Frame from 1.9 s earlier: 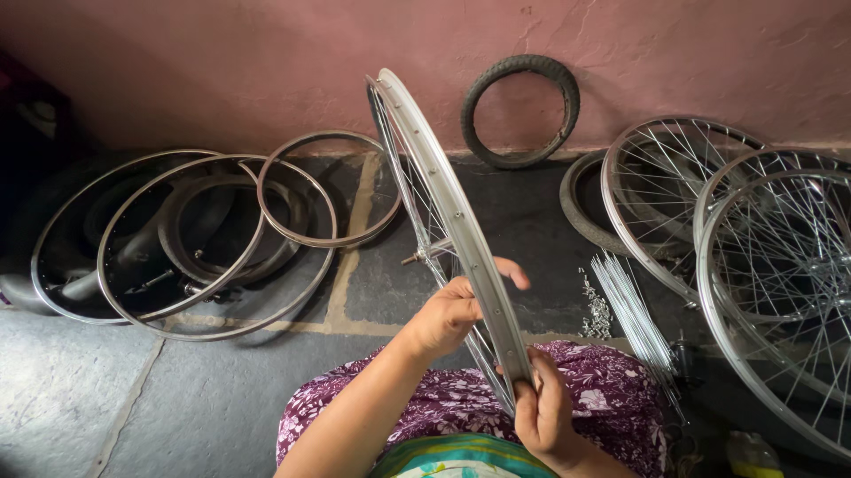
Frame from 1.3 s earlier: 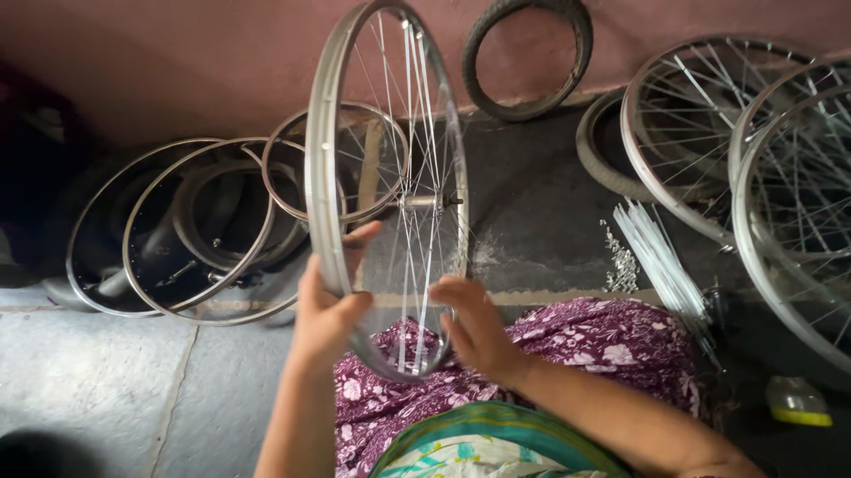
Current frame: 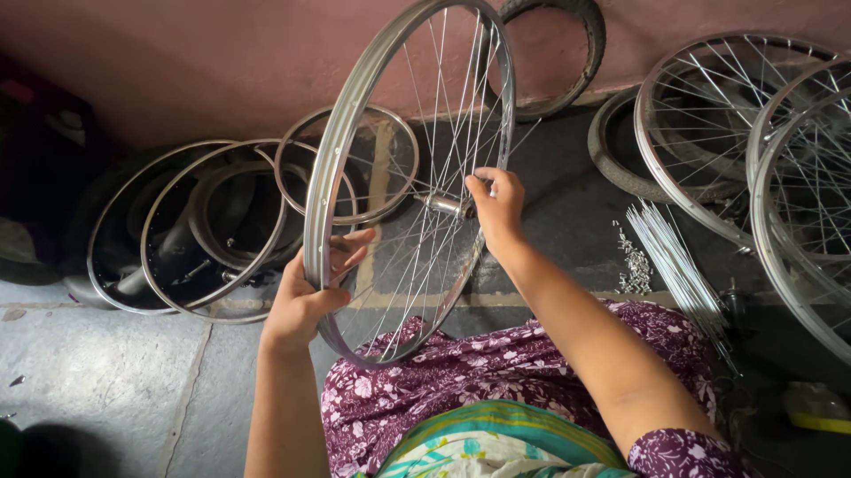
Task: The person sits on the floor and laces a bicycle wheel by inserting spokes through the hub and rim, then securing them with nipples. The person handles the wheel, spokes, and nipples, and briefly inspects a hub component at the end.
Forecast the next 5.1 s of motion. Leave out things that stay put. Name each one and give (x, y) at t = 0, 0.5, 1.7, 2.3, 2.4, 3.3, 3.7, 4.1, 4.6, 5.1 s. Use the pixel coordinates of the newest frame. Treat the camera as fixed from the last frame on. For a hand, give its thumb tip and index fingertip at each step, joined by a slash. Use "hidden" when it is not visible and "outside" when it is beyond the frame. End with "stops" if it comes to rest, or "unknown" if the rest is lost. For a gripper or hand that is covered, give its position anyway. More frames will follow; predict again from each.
silver spoked bicycle wheel: (415, 193) (418, 194) (435, 201) (426, 202) (424, 196) (410, 212) (402, 193) (408, 187) (424, 190) (445, 187)
left hand: (341, 302)/(351, 260) (348, 303)/(356, 262) (385, 326)/(394, 272) (372, 340)/(373, 288) (387, 342)/(381, 290) (375, 302)/(374, 253) (355, 296)/(353, 252) (365, 303)/(371, 255) (371, 302)/(381, 258) (470, 233)/(462, 206)
right hand: (470, 182)/(478, 174) (427, 231)/(412, 219) (443, 191)/(456, 188) (448, 166)/(442, 156) (434, 173)/(427, 162) (532, 203)/(529, 185) (633, 275)/(632, 271) (623, 279)/(620, 279) (622, 244)/(630, 247) (582, 283)/(579, 277)

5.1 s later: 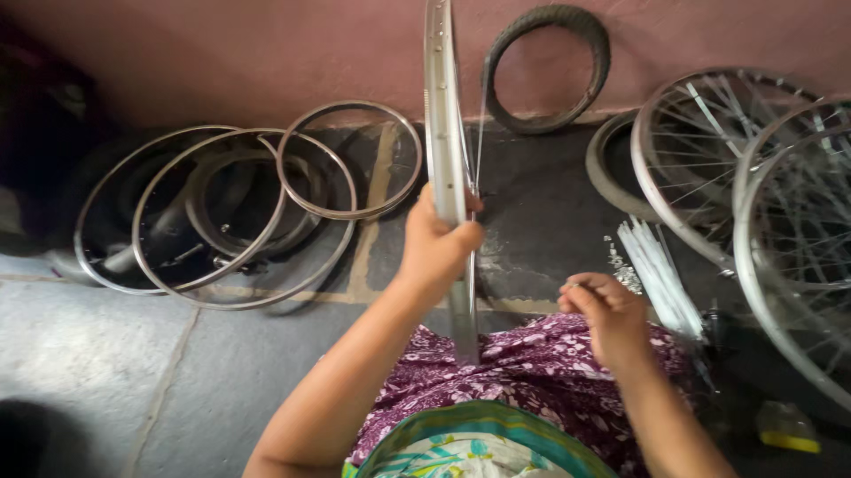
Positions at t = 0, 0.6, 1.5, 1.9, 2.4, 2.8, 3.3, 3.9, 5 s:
silver spoked bicycle wheel: (452, 186) (465, 214) (476, 212) stops
left hand: (473, 232)/(467, 205) (493, 266)/(513, 256) (524, 258)/(532, 259) (525, 250)/(536, 244) (527, 254)/(539, 246) (530, 254)/(539, 247) (530, 253)/(540, 246) (528, 257)/(543, 253) (528, 269)/(540, 258)
right hand: (574, 291)/(572, 286) (513, 380)/(509, 373) (580, 347)/(579, 333) (537, 266)/(537, 254) (539, 257)/(540, 247) (537, 256)/(535, 246) (540, 261)/(541, 249) (545, 283)/(538, 266) (562, 329)/(569, 305)

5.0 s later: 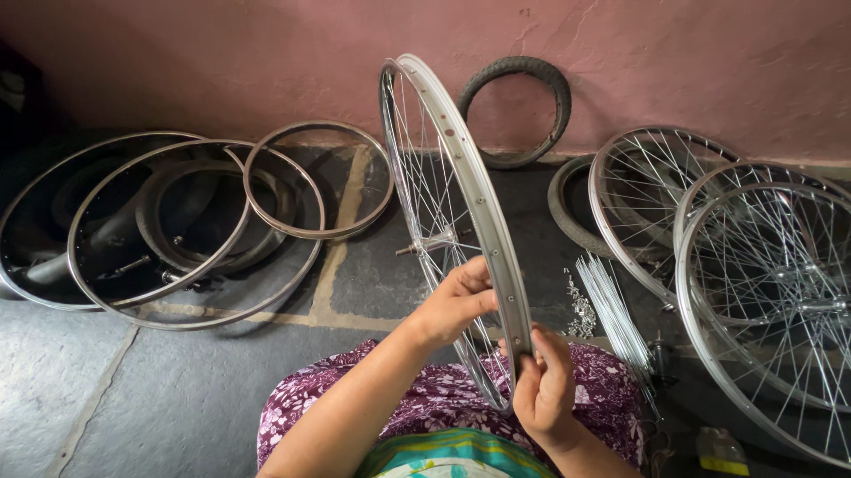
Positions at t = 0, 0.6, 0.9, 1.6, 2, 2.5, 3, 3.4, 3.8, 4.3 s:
silver spoked bicycle wheel: (452, 235) (451, 235) (451, 232) (380, 221) (382, 222) (387, 223) (408, 227) (403, 227) (380, 227) (393, 228)
left hand: (499, 296)/(511, 287) (505, 289)/(518, 294) (499, 284)/(519, 270) (310, 332)/(308, 292) (306, 342)/(310, 298) (316, 343)/(319, 293) (335, 359)/(345, 307) (330, 359)/(340, 312) (316, 361)/(322, 310) (331, 367)/(334, 323)
right hand: (529, 357)/(537, 333) (527, 360)/(535, 335) (521, 356)/(533, 331) (457, 247)/(459, 229) (439, 185)/(459, 172) (398, 247)/(372, 226) (394, 252)/(366, 222) (434, 227)/(447, 239) (385, 255)/(389, 232) (406, 231)/(403, 216)

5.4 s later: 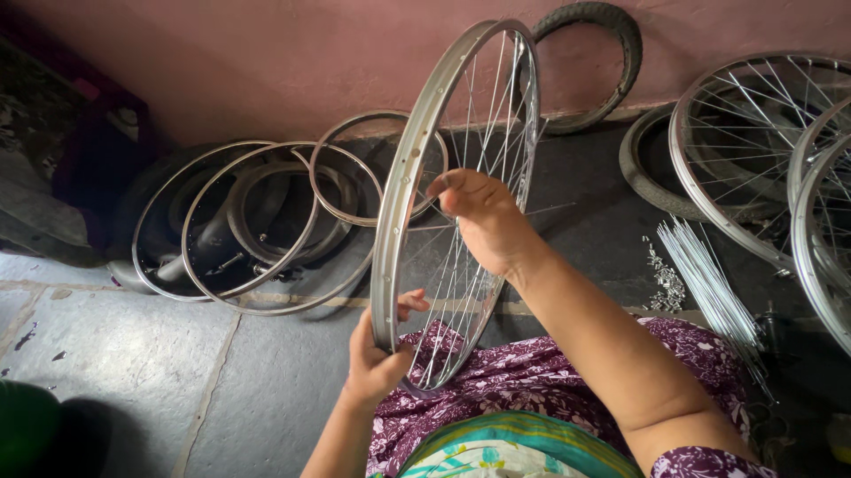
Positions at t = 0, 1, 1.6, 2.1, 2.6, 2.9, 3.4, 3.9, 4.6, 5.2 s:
silver spoked bicycle wheel: (457, 210) (457, 206) (463, 187) (465, 193) (506, 198) (505, 211) stops
left hand: (401, 352)/(405, 314) (431, 275)/(423, 252) (441, 268)/(431, 251) (470, 255)/(468, 232) (582, 260)/(568, 251) (539, 297)/(565, 280) (551, 282)/(558, 283) (550, 283)/(563, 281) (558, 284)/(568, 285) (561, 284)/(569, 288)
right hand: (448, 195)/(433, 189) (600, 216)/(596, 201) (649, 314)/(646, 308) (621, 277)/(621, 270) (566, 372)/(563, 365) (554, 403)/(548, 395) (550, 404)/(547, 398) (593, 401)/(589, 390) (578, 306)/(576, 291) (572, 296)/(578, 287)

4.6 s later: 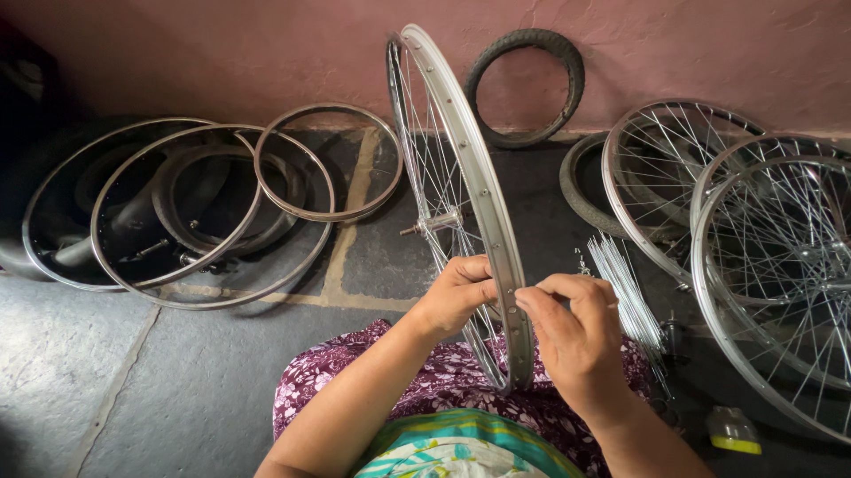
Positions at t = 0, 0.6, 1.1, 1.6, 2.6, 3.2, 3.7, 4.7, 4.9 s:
silver spoked bicycle wheel: (459, 215) (457, 212) (457, 213) (457, 213) (456, 213) (456, 214) (458, 212) (386, 196) (392, 193)
left hand: (502, 285)/(510, 286) (504, 285)/(511, 290) (506, 284)/(513, 285) (506, 283)/(511, 288) (508, 284)/(519, 296) (502, 291)/(516, 294) (505, 288)/(518, 286) (307, 305)/(306, 264) (314, 306)/(314, 265)
right hand: (519, 304)/(520, 290) (515, 295)/(522, 286) (512, 297)/(516, 286) (515, 297)/(514, 286) (520, 367)/(546, 330) (517, 370)/(538, 331) (502, 370)/(537, 334) (460, 192)/(467, 187) (462, 182)/(462, 180)

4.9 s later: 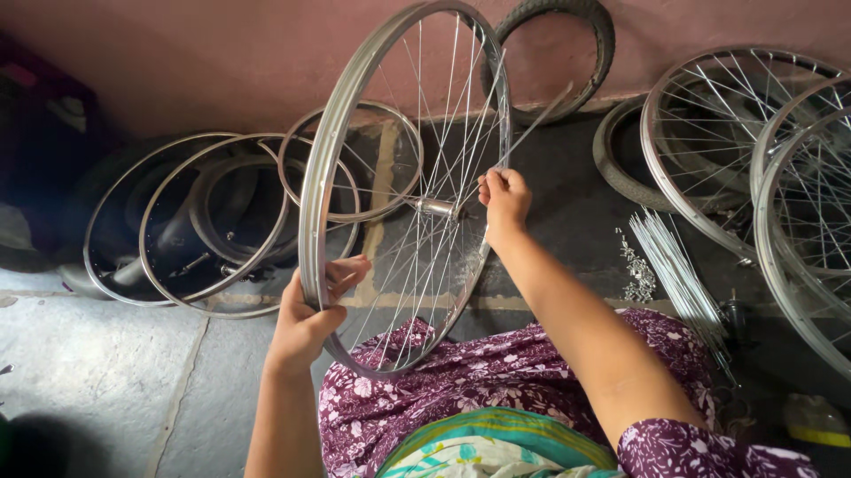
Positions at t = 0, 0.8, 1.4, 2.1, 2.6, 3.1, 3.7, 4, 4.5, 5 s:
silver spoked bicycle wheel: (410, 194) (430, 195) (433, 202) (431, 206) (432, 204) (433, 205) (428, 190) (436, 188) (447, 192) (483, 209)
left hand: (342, 316)/(338, 276) (369, 315)/(371, 278) (384, 320)/(387, 278) (386, 339)/(386, 309) (414, 314)/(367, 251) (408, 299)/(410, 249) (394, 316)/(400, 275) (399, 316)/(410, 280) (441, 270)/(449, 230) (553, 324)/(556, 283)
right hand: (486, 170)/(486, 168) (433, 222)/(410, 199) (430, 238)/(410, 218) (434, 212)/(421, 197) (438, 225)/(431, 219) (574, 210)/(569, 192) (619, 248)/(630, 252) (611, 240)/(618, 239) (584, 280)/(580, 276) (525, 395)/(522, 387)

